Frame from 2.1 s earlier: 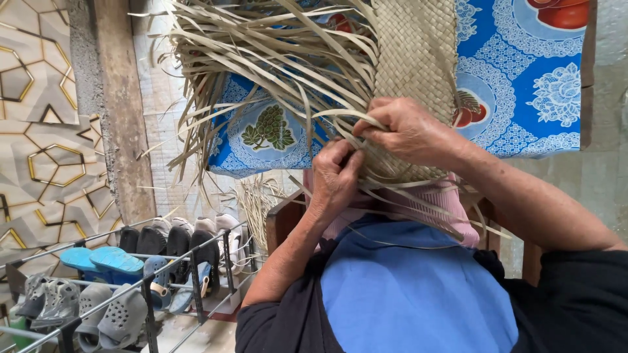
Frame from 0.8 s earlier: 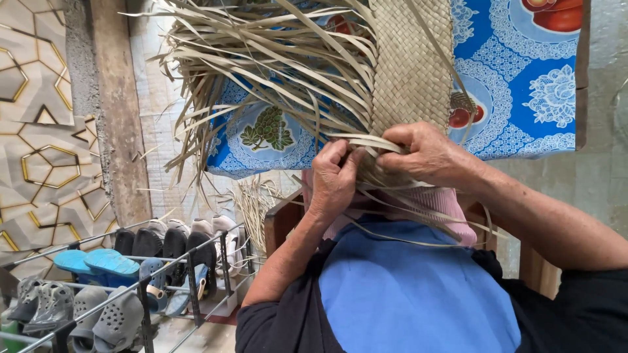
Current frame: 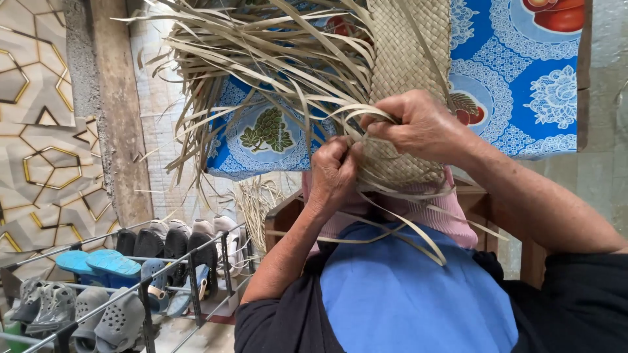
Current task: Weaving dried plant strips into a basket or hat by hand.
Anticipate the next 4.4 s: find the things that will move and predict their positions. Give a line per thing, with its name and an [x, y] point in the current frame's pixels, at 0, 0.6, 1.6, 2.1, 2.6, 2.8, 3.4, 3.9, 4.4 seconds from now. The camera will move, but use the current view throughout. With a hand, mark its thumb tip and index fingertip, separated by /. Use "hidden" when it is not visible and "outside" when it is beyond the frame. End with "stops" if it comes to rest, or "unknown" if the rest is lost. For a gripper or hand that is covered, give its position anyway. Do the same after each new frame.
left hand: [361, 143]/[353, 159] [362, 138]/[353, 155] [367, 141]/[365, 145] [368, 143]/[366, 144] [366, 136]/[367, 134] [367, 135]/[370, 126] [369, 135]/[357, 145] [374, 132]/[365, 147] [370, 131]/[367, 140]
right hand: [371, 131]/[363, 132] [374, 157]/[374, 157] [384, 161]/[379, 156] [376, 140]/[374, 139] [367, 125]/[369, 133] [367, 128]/[369, 127] [383, 160]/[383, 153] [446, 233]/[426, 231] [422, 183]/[419, 176]

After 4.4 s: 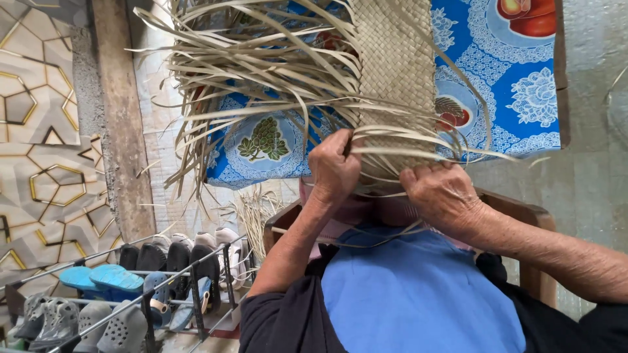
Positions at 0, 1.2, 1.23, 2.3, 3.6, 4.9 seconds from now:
woven straw panel with loose strips: [390, 88] [386, 86] [386, 86] [389, 83] [390, 76] [376, 97]
left hand: [361, 135]/[359, 144] [278, 131]/[228, 139] [293, 140]/[267, 149] [355, 131]/[321, 110] [337, 139]/[327, 151] [344, 186]/[346, 186]
right hand: [415, 184]/[412, 178] [384, 156]/[381, 146] [382, 153]/[379, 143] [365, 141]/[367, 132] [378, 115]/[370, 73] [371, 141]/[378, 98]

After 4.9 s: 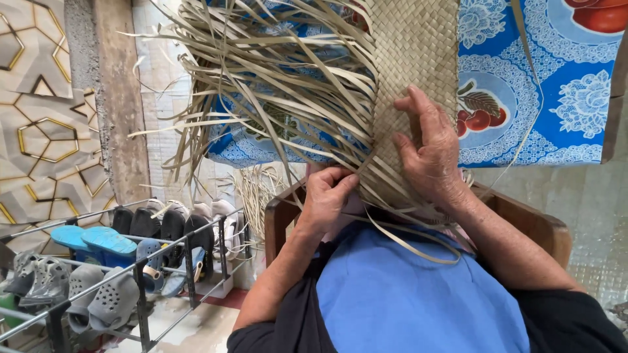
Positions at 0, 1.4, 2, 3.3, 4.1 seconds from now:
woven straw panel with loose strips: [406, 84] [398, 91] stops
left hand: [356, 178]/[357, 178] [355, 192]/[364, 186] [355, 188]/[359, 192] [346, 181]/[348, 180] [343, 176]/[347, 180]
right hand: [393, 134]/[410, 88] [399, 122]/[391, 96] [405, 120]/[390, 97] [339, 180]/[340, 182] [371, 186]/[376, 173]

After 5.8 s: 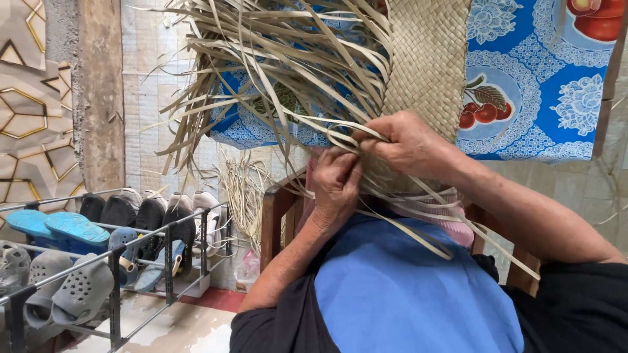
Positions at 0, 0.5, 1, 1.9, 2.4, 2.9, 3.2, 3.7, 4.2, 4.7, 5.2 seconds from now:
left hand: [361, 158]/[360, 159] [362, 158]/[359, 165] [365, 156]/[367, 156] [369, 152]/[369, 156] [366, 149]/[366, 156] [371, 149]/[368, 158] [373, 150]/[370, 156] [377, 153]/[370, 158] [374, 139]/[374, 149] [370, 144]/[362, 159] [376, 145]/[375, 149]
right hand: [361, 146]/[354, 148] [373, 193]/[376, 185] [381, 173]/[391, 170] [378, 141]/[379, 148] [385, 168]/[381, 170] [392, 161]/[403, 164] [397, 169]/[396, 169] [389, 150]/[376, 144] [382, 143]/[388, 146] [374, 135]/[380, 137] [462, 144]/[453, 132]

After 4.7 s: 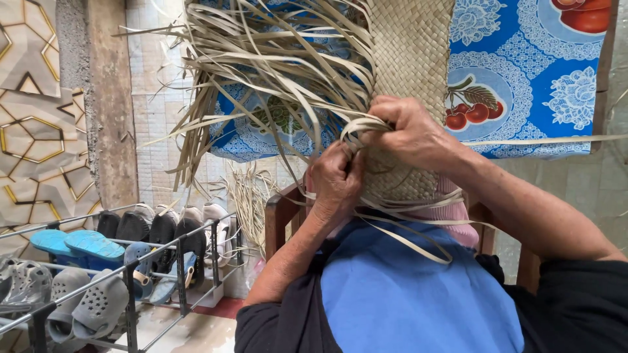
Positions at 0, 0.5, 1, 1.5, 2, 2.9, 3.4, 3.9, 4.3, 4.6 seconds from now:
left hand: [362, 151]/[356, 166] [368, 151]/[368, 154] [375, 146]/[371, 146] [362, 138]/[364, 137] [274, 26]/[268, 33] [372, 154]/[363, 159] [369, 143]/[348, 120] [381, 158]/[368, 136] [368, 150]/[365, 129] [194, 184]/[124, 165]
right hand: [364, 142]/[370, 143] [447, 147]/[439, 135] [393, 195]/[428, 174] [444, 201]/[441, 199] [437, 206]/[457, 216] [430, 179]/[416, 159] [382, 135]/[367, 118] [367, 130]/[369, 123] [367, 143]/[367, 134] [369, 130]/[362, 133]

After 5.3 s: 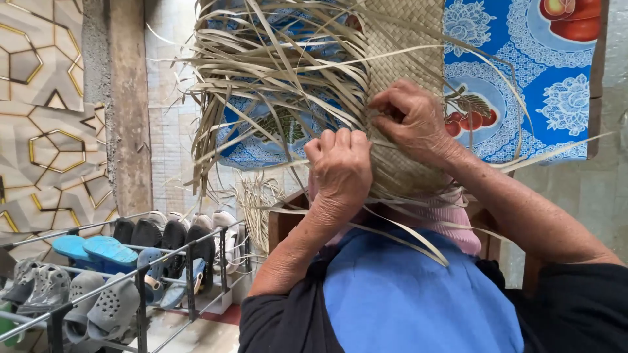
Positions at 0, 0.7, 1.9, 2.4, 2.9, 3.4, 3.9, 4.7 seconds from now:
woven straw panel with loose strips: [399, 84] [397, 87] [397, 90] [394, 92] [392, 96] [391, 94] [394, 96] [389, 96]
left hand: [363, 142]/[358, 148] [340, 185]/[336, 182] [350, 175]/[343, 178] [355, 180]/[357, 182] [355, 182]/[354, 182] [352, 182]/[351, 188] [346, 174]/[341, 174] [349, 173]/[351, 170]
right hand: [372, 119]/[370, 105] [365, 120]/[371, 103] [383, 132]/[378, 125] [383, 125]/[379, 119] [358, 164]/[349, 163] [343, 188]/[341, 175] [344, 172]/[343, 172] [362, 184]/[352, 171]

